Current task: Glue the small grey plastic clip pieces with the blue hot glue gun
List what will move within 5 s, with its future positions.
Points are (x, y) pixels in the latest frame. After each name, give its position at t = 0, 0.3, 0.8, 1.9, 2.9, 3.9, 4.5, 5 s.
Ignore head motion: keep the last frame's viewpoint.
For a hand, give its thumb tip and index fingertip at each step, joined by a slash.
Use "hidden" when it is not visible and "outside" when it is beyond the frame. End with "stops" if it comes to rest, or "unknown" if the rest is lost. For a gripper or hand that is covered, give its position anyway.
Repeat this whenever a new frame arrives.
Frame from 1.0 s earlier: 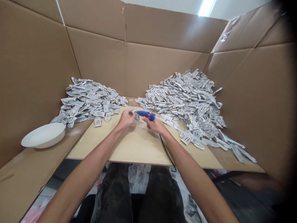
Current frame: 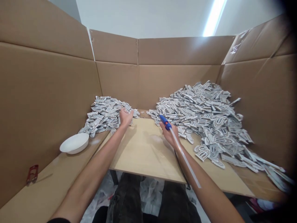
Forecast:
blue hot glue gun: (165, 122) (171, 121) (168, 127) (167, 122) (165, 122) (160, 123) (164, 123) (160, 124)
small grey plastic clip: hidden hidden hidden (157, 127) (154, 129) (154, 129) (153, 131) (149, 125)
left hand: (136, 112)/(132, 110) (149, 129)/(148, 128) (154, 139)/(152, 137) (158, 133)/(155, 129) (157, 134)/(158, 128) (159, 132)/(158, 132) (158, 128)/(156, 134) (151, 130)/(152, 125)
right hand: (160, 121)/(164, 129) (166, 120)/(167, 126) (170, 134)/(169, 131) (159, 125)/(162, 125) (160, 125)/(162, 126) (156, 129)/(161, 129) (156, 127)/(159, 126) (156, 124)/(156, 133)

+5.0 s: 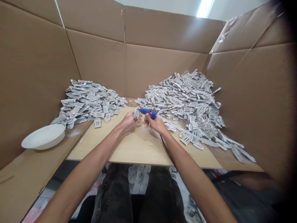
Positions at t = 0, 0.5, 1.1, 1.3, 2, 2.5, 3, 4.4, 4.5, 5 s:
blue hot glue gun: (148, 113) (147, 114) (145, 113) (149, 112) (146, 115) (145, 116) (156, 109) (159, 113) (157, 113) (153, 112)
small grey plastic clip: (137, 113) (136, 113) (134, 113) (133, 112) (136, 117) (135, 117) (131, 116) hidden hidden hidden
small grey plastic clip: hidden hidden hidden hidden hidden hidden hidden (153, 120) (148, 120) (138, 118)
right hand: (145, 112)/(145, 121) (142, 114)/(147, 123) (139, 116)/(143, 118) (143, 112)/(147, 118) (141, 116)/(147, 125) (140, 118)/(146, 124) (151, 109)/(154, 117) (157, 119)/(157, 119) (153, 119)/(154, 120) (147, 115)/(150, 116)

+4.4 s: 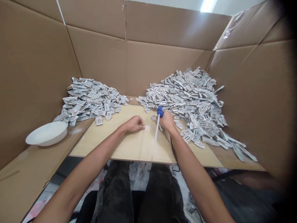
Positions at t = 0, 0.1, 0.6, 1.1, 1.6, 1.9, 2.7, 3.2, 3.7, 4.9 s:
blue hot glue gun: (160, 111) (158, 111) (154, 110) (156, 108) (155, 108) (154, 109) (151, 111) (148, 112) (150, 111) (145, 114)
small grey plastic clip: (154, 118) (148, 118) (139, 116) (138, 115) (136, 112) (138, 114) (143, 117) (142, 117) (137, 111) (137, 110)
left hand: (146, 128)/(144, 127) (146, 126)/(144, 126) (149, 117)/(145, 119) (143, 116)/(139, 112) (141, 114)/(140, 113) (139, 116)/(139, 113) (142, 124)/(146, 121) (149, 118)/(144, 118) (140, 109)/(138, 110) (140, 116)/(138, 111)
right hand: (158, 117)/(158, 118) (154, 117)/(155, 118) (148, 113)/(151, 114) (150, 112)/(152, 114) (150, 112)/(152, 114) (148, 113)/(151, 114) (148, 116)/(151, 116) (144, 116)/(149, 117) (144, 112)/(147, 119) (139, 114)/(145, 119)

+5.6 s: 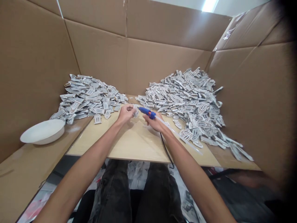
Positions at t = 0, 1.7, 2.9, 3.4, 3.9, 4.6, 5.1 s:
blue hot glue gun: (147, 112) (155, 108) (155, 113) (149, 116) (150, 114) (151, 111) (155, 109)
small grey plastic clip: (154, 127) (154, 127) (151, 120) (135, 116) (137, 114) (138, 111) (140, 113)
left hand: (138, 109)/(135, 110) (123, 96)/(120, 96) (146, 122)/(143, 121) (138, 117)/(137, 112) (141, 117)/(140, 116) (144, 118)/(140, 114) (145, 120)/(142, 115)
right hand: (142, 114)/(147, 121) (150, 106)/(152, 114) (152, 122)/(155, 121) (147, 125)/(147, 122) unknown

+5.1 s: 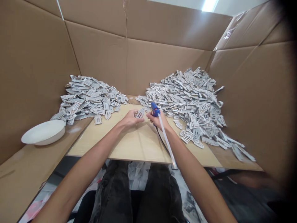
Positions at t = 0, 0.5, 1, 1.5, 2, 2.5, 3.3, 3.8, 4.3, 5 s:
blue hot glue gun: (155, 110) (161, 107) (163, 107) (155, 109) (152, 110) (155, 108) (148, 112) (149, 111) (147, 112) (150, 111)
left hand: (145, 120)/(142, 116) (146, 119)/(145, 117) (148, 120)/(145, 117) (148, 121)/(147, 120) (149, 117)/(147, 118) (141, 111)/(140, 112) (139, 112)/(139, 108) (139, 112)/(140, 108) (139, 113)/(140, 109) (137, 111)/(136, 112)
right hand: (147, 114)/(151, 116) (148, 111)/(155, 112) (150, 109)/(157, 111) (147, 113)/(150, 113) (145, 114)/(149, 115) (147, 110)/(150, 112) (142, 112)/(147, 121) (142, 112)/(147, 121) (140, 112)/(144, 119) (145, 111)/(147, 118)

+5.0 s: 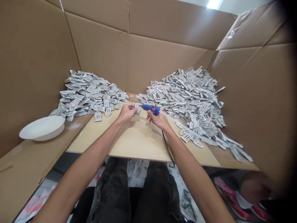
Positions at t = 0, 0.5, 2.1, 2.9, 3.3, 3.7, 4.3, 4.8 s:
blue hot glue gun: (151, 109) (151, 109) (160, 105) (158, 110) (147, 117) (148, 114) (154, 107) (150, 109)
small grey plastic clip: hidden hidden hidden (153, 116) (130, 116) (127, 117) (138, 115) (142, 116)
right hand: (146, 109)/(148, 116) (146, 109)/(151, 120) (155, 103)/(155, 111) (151, 117)/(155, 120) (145, 127)/(146, 124) (147, 123)/(148, 121) (147, 113)/(148, 112) (146, 116)/(146, 113)

